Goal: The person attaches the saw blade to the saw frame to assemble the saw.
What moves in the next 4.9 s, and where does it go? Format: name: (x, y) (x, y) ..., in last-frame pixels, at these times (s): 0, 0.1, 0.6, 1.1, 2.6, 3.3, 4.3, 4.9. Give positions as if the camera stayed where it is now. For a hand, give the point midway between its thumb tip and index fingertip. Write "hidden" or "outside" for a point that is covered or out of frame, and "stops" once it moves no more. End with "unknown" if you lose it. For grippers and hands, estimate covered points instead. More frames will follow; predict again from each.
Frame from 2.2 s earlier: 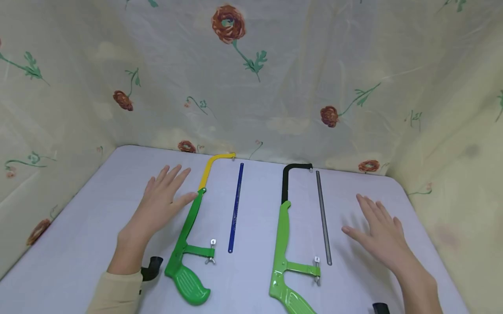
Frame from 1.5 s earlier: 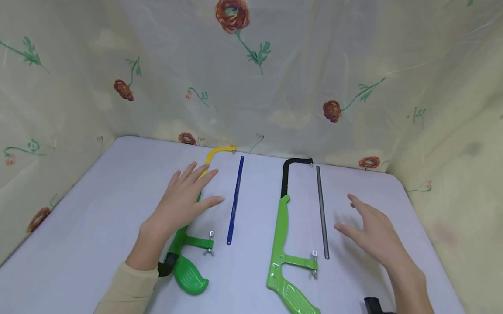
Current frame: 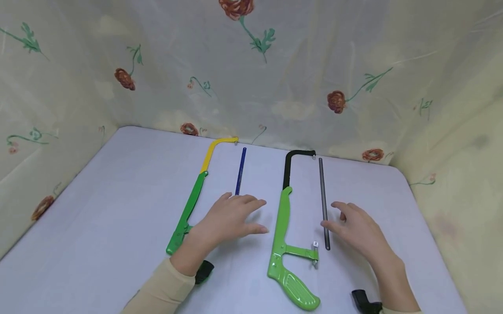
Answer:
gray metal saw blade: (324, 202) (324, 202) (324, 202) (324, 202) (324, 202) (332, 202) (335, 202) (338, 203)
left hand: (275, 212) (277, 214) (287, 224) (291, 231) (302, 241) (297, 247) stops
right hand: (331, 210) (331, 212) (331, 219) (331, 229) (339, 238) (353, 238) (360, 237) (357, 234)

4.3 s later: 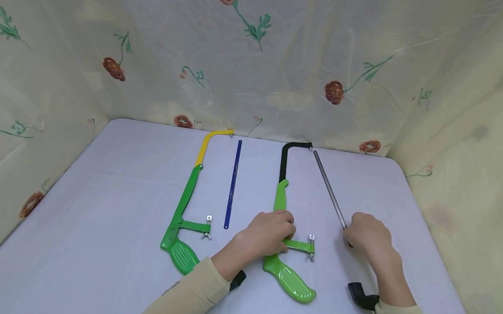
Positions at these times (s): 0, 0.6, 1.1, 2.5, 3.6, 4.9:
gray metal saw blade: (332, 195) (334, 197) (338, 198) (321, 200) (324, 194) (327, 191)
right hand: (356, 230) (353, 227) (355, 231) (351, 233) (341, 226) (344, 224)

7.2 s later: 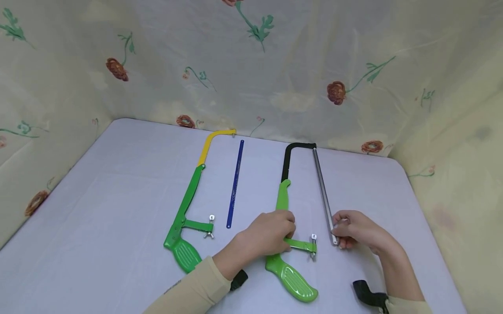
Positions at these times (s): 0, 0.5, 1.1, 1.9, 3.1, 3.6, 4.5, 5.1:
gray metal saw blade: (324, 193) (320, 191) (317, 190) stops
right hand: (334, 224) (329, 222) (322, 220) (320, 220) stops

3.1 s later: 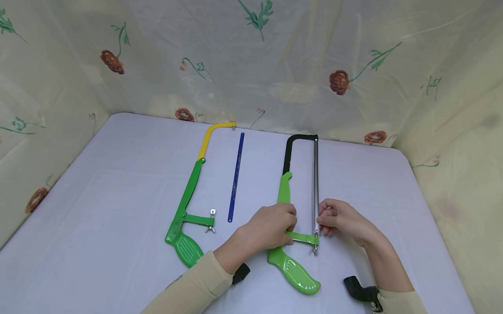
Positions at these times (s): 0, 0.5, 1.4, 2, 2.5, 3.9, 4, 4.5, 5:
right hand: (322, 214) (323, 215) (321, 217) (320, 216) (323, 223) (325, 248) stops

